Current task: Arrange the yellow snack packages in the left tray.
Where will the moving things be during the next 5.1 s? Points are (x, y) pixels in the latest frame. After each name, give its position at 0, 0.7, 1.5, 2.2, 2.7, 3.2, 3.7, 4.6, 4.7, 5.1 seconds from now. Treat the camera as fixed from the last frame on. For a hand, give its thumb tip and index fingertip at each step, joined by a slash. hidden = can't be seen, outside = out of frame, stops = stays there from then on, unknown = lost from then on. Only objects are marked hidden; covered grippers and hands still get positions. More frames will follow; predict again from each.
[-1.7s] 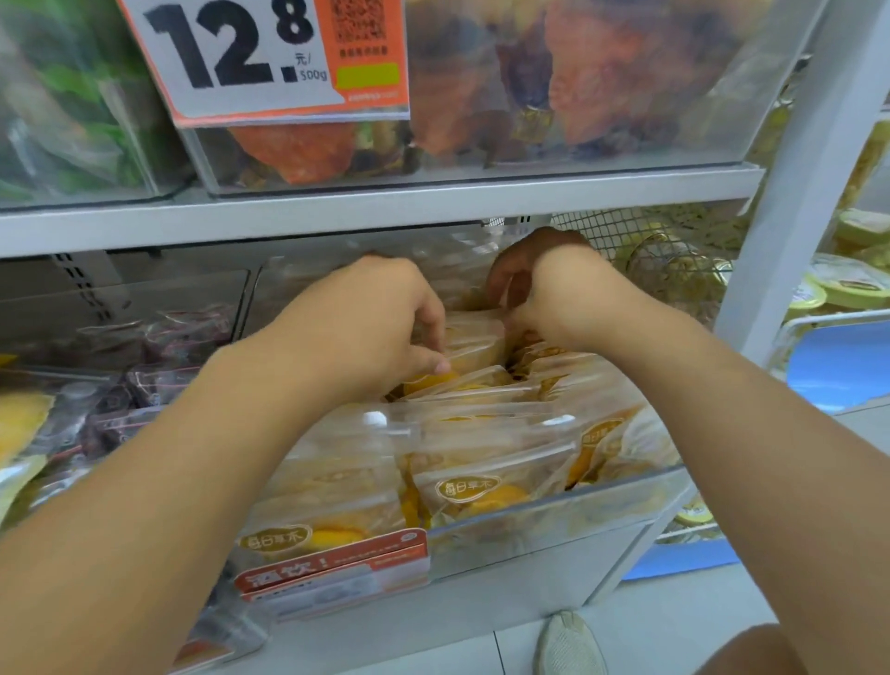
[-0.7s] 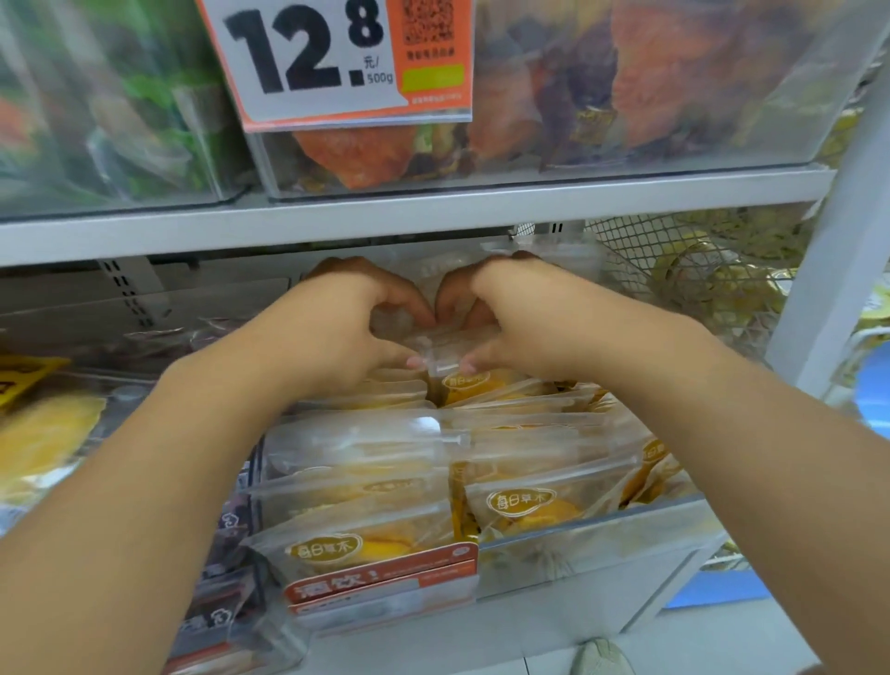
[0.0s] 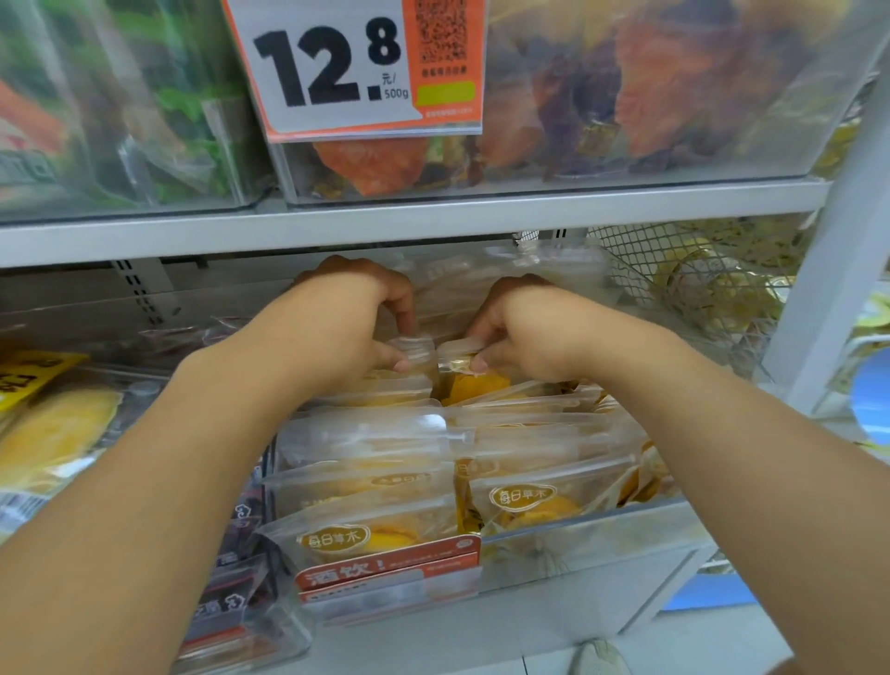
left hand: (419, 368)/(414, 331) (467, 349)/(456, 336) (511, 339)/(505, 289) (576, 347)/(496, 327) (502, 348)/(497, 314) (505, 311)/(509, 319) (439, 317)/(470, 314) (524, 350)/(529, 306) (517, 338)/(519, 277) (495, 320)/(455, 271)
right hand: (469, 368)/(460, 348) (484, 355)/(470, 324) (555, 330)/(538, 294) (582, 305)/(573, 290) (566, 333)/(557, 318) (511, 329)/(509, 322) (616, 314)/(598, 303) (525, 331)/(538, 333) (545, 291)/(537, 276) (505, 279)/(504, 281)

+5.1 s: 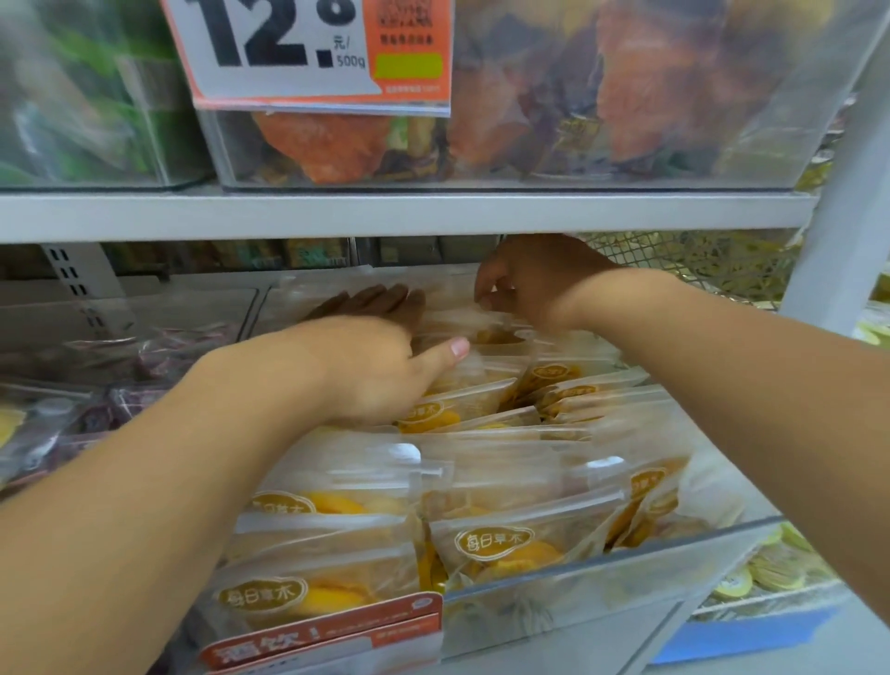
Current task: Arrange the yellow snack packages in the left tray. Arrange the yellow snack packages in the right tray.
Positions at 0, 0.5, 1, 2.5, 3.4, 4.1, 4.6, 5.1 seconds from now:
left hand: (467, 336)/(427, 284) (470, 339)/(427, 269) (473, 343)/(446, 283) outside outside outside/(11, 363) outside outside
right hand: (481, 296)/(480, 298) (466, 298)/(443, 296) (456, 287)/(429, 294) outside outside (45, 525)/outside outside (32, 281)/outside

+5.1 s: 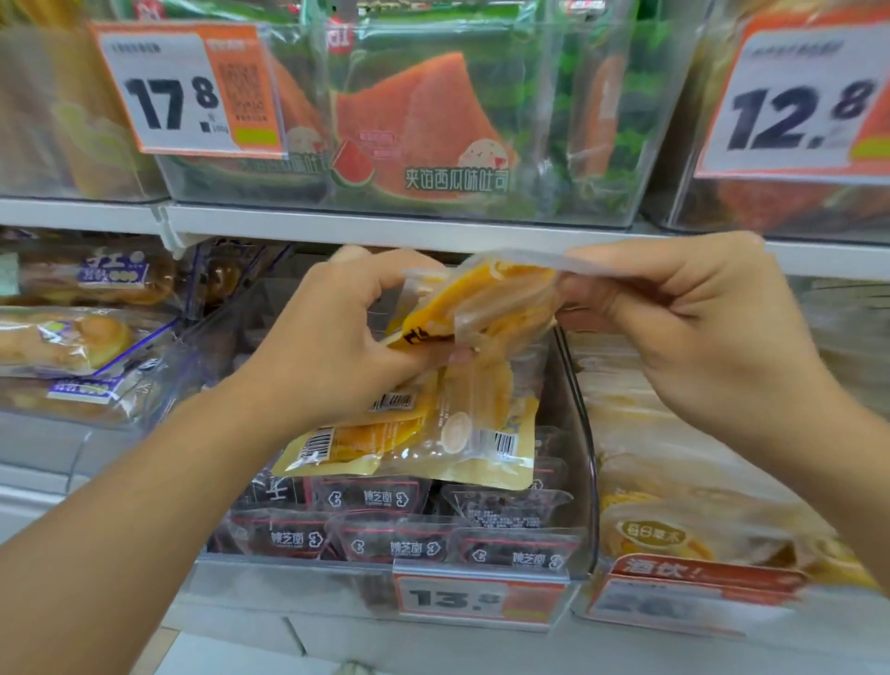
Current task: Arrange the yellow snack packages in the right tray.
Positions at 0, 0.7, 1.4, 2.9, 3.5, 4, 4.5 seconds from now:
clear and yellow dried mango packet: (489, 296) outside outside outside (874, 412) hidden hidden
clear and yellow dried mango packet: (480, 292) outside outside (796, 336) (865, 346) outside outside
clear and yellow dried mango packet: (489, 309) outside (869, 376) (774, 349) (833, 362) outside outside
left hand: (481, 352)/(473, 302) outside (841, 406)/(834, 389) (795, 352)/(756, 354) (858, 347)/(864, 347) outside outside
right hand: (564, 287)/(540, 268) outside outside outside outside outside outside

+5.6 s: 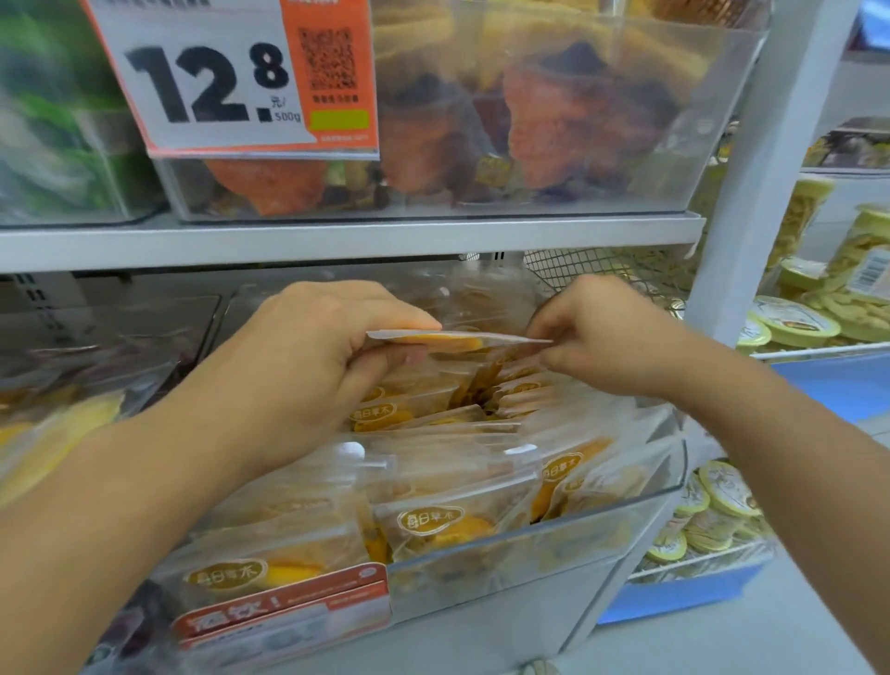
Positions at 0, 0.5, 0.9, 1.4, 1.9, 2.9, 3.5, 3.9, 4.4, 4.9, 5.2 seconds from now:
clear and yellow dried mango packet: (442, 342) (477, 298) (489, 311) (411, 408) (398, 409) (414, 417) stops
left hand: (412, 345)/(451, 332) (378, 411)/(370, 356) (385, 368)/(361, 362) (399, 355)/(366, 370) (406, 386)/(409, 376) (458, 371)/(452, 330) (453, 309)/(467, 305) (496, 314)/(500, 306) (514, 308)/(502, 330) (486, 333)/(474, 338) (501, 334)/(503, 330)
right hand: (542, 359)/(519, 354) (533, 310)/(512, 305) (541, 315)/(517, 308) (429, 406)/(452, 424) (419, 396)/(398, 391) (514, 317)/(509, 315) (553, 329)/(525, 319) (537, 335)/(531, 320) (549, 326)/(546, 317) (511, 337)/(535, 319) (530, 365)/(520, 356)

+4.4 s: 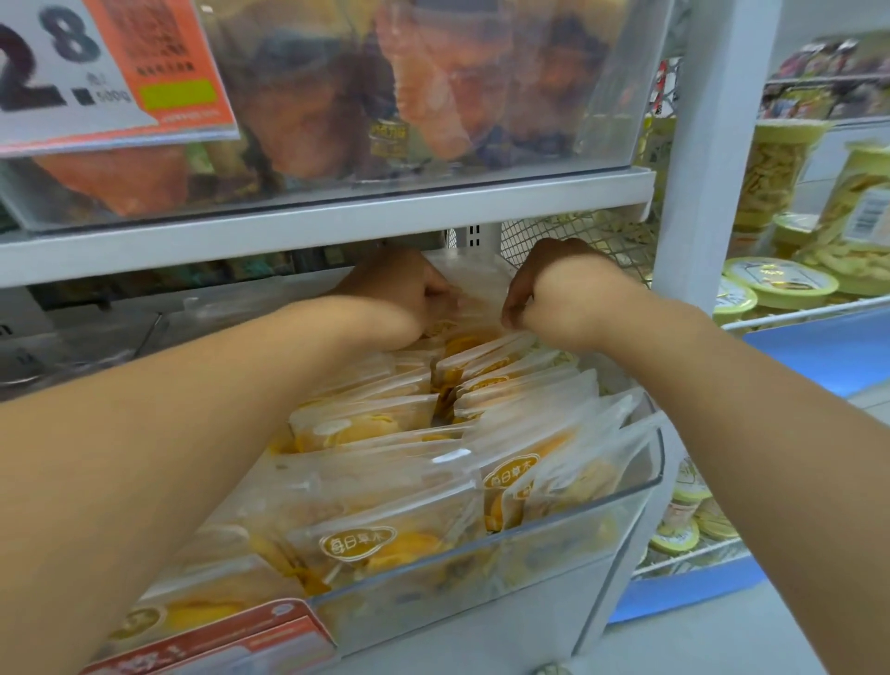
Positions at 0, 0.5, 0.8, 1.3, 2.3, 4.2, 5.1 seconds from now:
clear and yellow dried mango packet: hidden hidden hidden hidden hidden (465, 353) (369, 419)
yellow dried mango packet with black lettering: hidden hidden hidden hidden outside (211, 269) (203, 334)
left hand: (470, 296)/(460, 321) (442, 326)/(427, 333) (460, 326)/(463, 322) (473, 326)/(483, 314) outside (180, 162)/(96, 186) (177, 242)/(121, 267)
right hand: (512, 313)/(511, 303) (471, 329)/(498, 307) (493, 357)/(482, 348) (506, 330)/(500, 306) outside (549, 210)/(497, 208) (395, 376)/(368, 371)

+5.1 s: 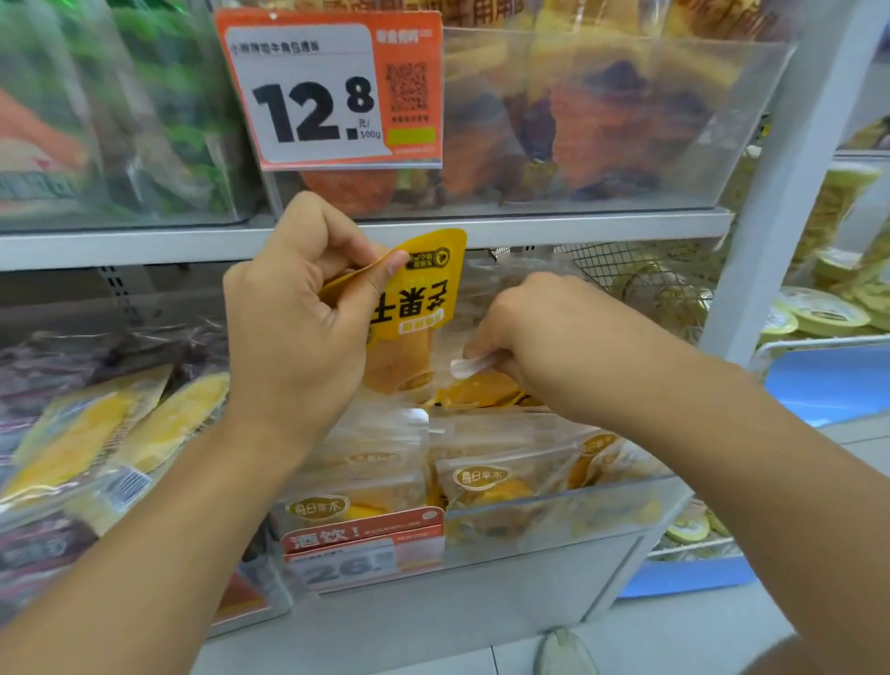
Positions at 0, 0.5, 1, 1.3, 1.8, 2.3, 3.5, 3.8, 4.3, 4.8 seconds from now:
clear and yellow dried mango packet: (480, 387) (465, 397) (493, 394) (473, 393) stops
yellow dried mango packet with black lettering: (406, 309) (437, 301) (615, 267) (581, 303) (528, 310) (505, 340) (484, 357) (482, 362) (473, 378) (458, 377)
left hand: (396, 241)/(365, 257) (433, 247)/(392, 253) (493, 397)/(478, 369) (451, 351)/(404, 384) (460, 314)/(466, 360) (476, 318)/(470, 301) (455, 353)/(434, 377) (468, 363)/(426, 396) (463, 374)/(453, 397) (431, 374)/(407, 358)
right hand: (505, 356)/(480, 350) (486, 393)/(482, 335) (635, 291)/(628, 257) (594, 324)/(584, 288) (537, 320)/(534, 307) (565, 387)/(557, 361) (511, 327)/(510, 324) (511, 357)/(507, 338) (470, 352)/(470, 358) (443, 346)/(437, 318)

